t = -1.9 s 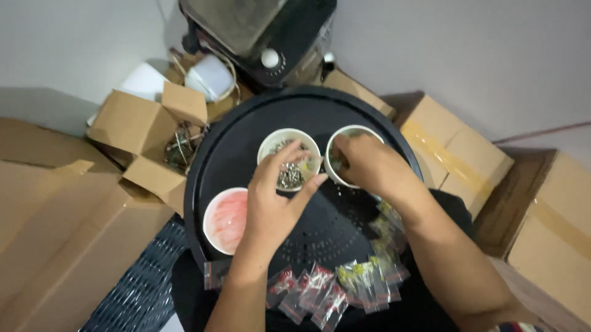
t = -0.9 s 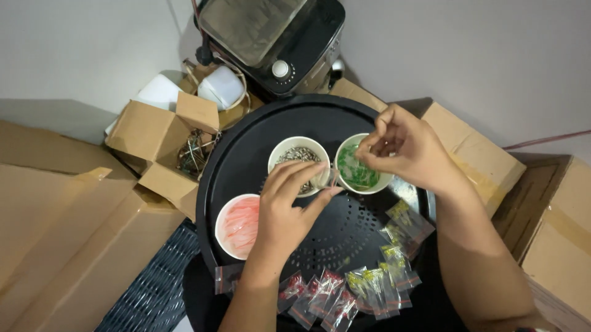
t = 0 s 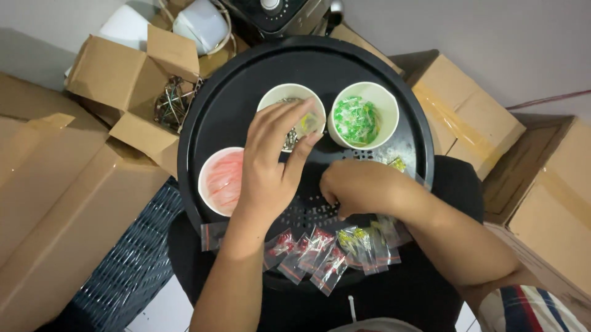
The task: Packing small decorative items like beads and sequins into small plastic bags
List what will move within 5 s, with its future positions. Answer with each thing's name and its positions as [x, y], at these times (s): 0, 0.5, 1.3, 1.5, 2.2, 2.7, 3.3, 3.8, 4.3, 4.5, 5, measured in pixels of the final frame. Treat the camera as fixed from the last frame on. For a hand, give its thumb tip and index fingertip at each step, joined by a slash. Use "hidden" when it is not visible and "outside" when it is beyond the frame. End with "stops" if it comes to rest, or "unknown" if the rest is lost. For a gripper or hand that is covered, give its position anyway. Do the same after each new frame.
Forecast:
small clear zip bag with yellow pins: [307, 123] [316, 141] [314, 154] [321, 156] [292, 145] [293, 125] [290, 116] [293, 120] [296, 120] stops
left hand: [317, 133]/[311, 103] [326, 154]/[317, 124] [335, 164]/[313, 136] [341, 165]/[320, 135] [276, 139]/[277, 110] [303, 143]/[265, 106] [303, 138]/[260, 100] [299, 138]/[259, 99] [303, 139]/[264, 100] stops
right hand: [340, 217]/[336, 205] [343, 209]/[343, 205] [347, 149]/[345, 131] [338, 138]/[339, 125] [308, 146]/[296, 120] [308, 147]/[302, 135] [310, 139]/[308, 132] [314, 143]/[315, 135] [309, 142]/[314, 134] [315, 139]/[314, 134] [314, 138]/[316, 132]

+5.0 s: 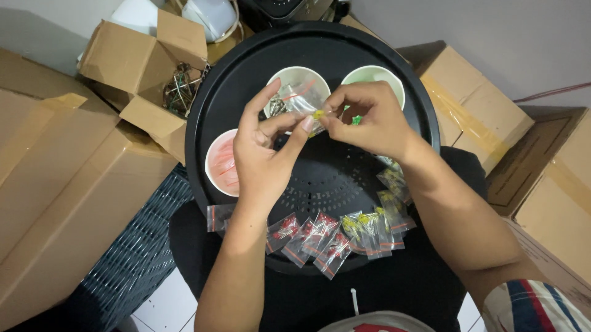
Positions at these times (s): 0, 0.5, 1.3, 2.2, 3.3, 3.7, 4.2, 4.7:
small clear zip bag with yellow pins: [306, 104] [314, 111] [308, 107] [316, 106] [303, 92] [313, 100] [314, 97] [313, 95]
left hand: [311, 124]/[276, 81] [306, 120]/[277, 77] [307, 125]/[265, 75] [330, 96]/[324, 61] [323, 109]/[315, 67] [336, 121]/[322, 77] [334, 117]/[314, 77] [335, 115]/[313, 72]
right hand: [321, 121]/[324, 115] [322, 122]/[326, 115] [322, 113]/[320, 112] [336, 107]/[329, 106] [389, 98]/[369, 95] [362, 91]/[356, 92] [335, 91]/[337, 69] [327, 99]/[328, 80]

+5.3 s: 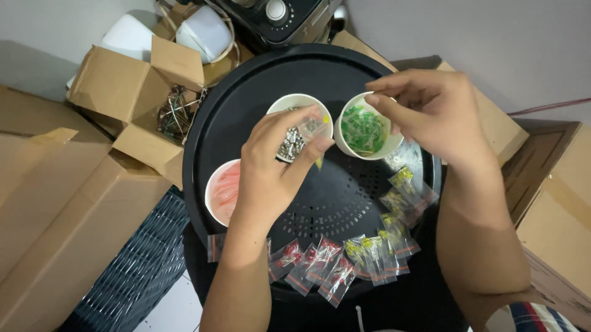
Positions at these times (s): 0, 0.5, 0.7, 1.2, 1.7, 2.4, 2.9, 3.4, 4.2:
left hand: [327, 138]/[318, 113] [330, 140]/[313, 112] [329, 140]/[312, 110] [328, 141]/[314, 113] [330, 142]/[312, 112] [330, 141]/[315, 113] [330, 143]/[315, 112] [343, 158]/[325, 117] [337, 149]/[319, 113]
right hand: [369, 97]/[368, 94] [375, 115]/[378, 122] [379, 121]/[375, 124] [369, 126]/[368, 130] [374, 117]/[370, 113] [383, 122]/[383, 128] [376, 128]/[376, 130] [366, 101]/[381, 88] [338, 121]/[359, 110]

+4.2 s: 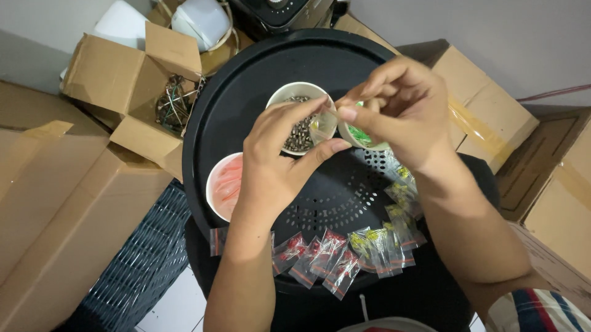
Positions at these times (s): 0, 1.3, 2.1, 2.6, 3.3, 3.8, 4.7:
small clear zip bag with yellow pins: [322, 126] [311, 116] stops
left hand: [344, 140]/[324, 101] [330, 127]/[317, 96] [330, 126]/[319, 96] [326, 125]/[315, 94] [327, 125]/[316, 97] [328, 126]/[318, 96] [324, 125]/[313, 95]
right hand: [344, 110]/[367, 98] [370, 113]/[359, 102] [363, 118]/[370, 130] [361, 120]/[360, 124] [380, 112]/[379, 106] [369, 114]/[381, 126] [367, 118]/[365, 120]

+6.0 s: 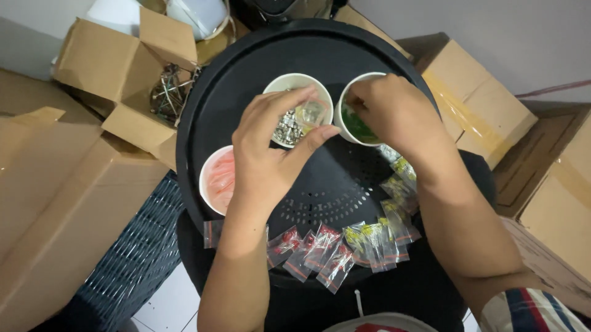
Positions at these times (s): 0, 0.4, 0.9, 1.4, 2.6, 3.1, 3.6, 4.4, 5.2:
left hand: [333, 126]/[312, 92] [335, 127]/[316, 92] [335, 126]/[317, 93] [337, 126]/[317, 93] [336, 128]/[319, 96] [335, 128]/[318, 97] [335, 129]/[317, 96] [336, 127]/[319, 94] [342, 134]/[322, 95]
right hand: [367, 107]/[360, 110] [368, 113]/[367, 112] [366, 114]/[369, 116] [359, 117]/[358, 112] [372, 105]/[371, 103] [368, 99]/[370, 95] [382, 107]/[374, 88] [361, 106]/[370, 116] [337, 104]/[335, 106]

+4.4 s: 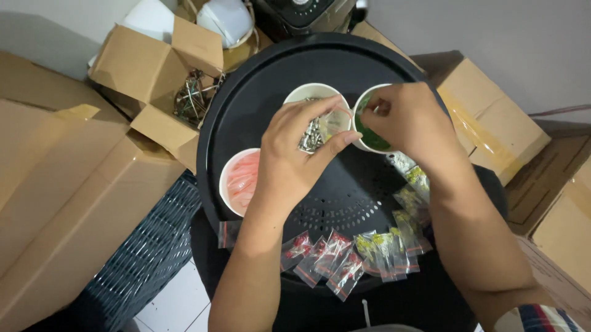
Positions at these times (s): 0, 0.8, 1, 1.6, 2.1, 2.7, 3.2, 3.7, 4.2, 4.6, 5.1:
small clear zip bag with yellow pins: [335, 123] [339, 125] [339, 125] [343, 136] [342, 132] [354, 134] [418, 175] [455, 195] [447, 186] [460, 183] [458, 173]
left hand: [355, 135]/[340, 103] [361, 141]/[344, 104] [360, 141]/[342, 103] [352, 136]/[344, 126] [357, 145]/[344, 111] [365, 143]/[357, 120] [417, 177]/[418, 164] [443, 189]/[455, 182] [446, 184]/[457, 180] [443, 183]/[465, 179] [439, 181]/[468, 171]
right hand: [377, 116]/[386, 127] [358, 112]/[355, 115] [355, 116]/[352, 109] [359, 129]/[349, 122] [355, 131]/[350, 121] [370, 138]/[366, 125] [433, 185]/[431, 167] [468, 208]/[467, 200] [455, 189]/[448, 184] [457, 162]/[448, 161] [448, 153]/[441, 149]

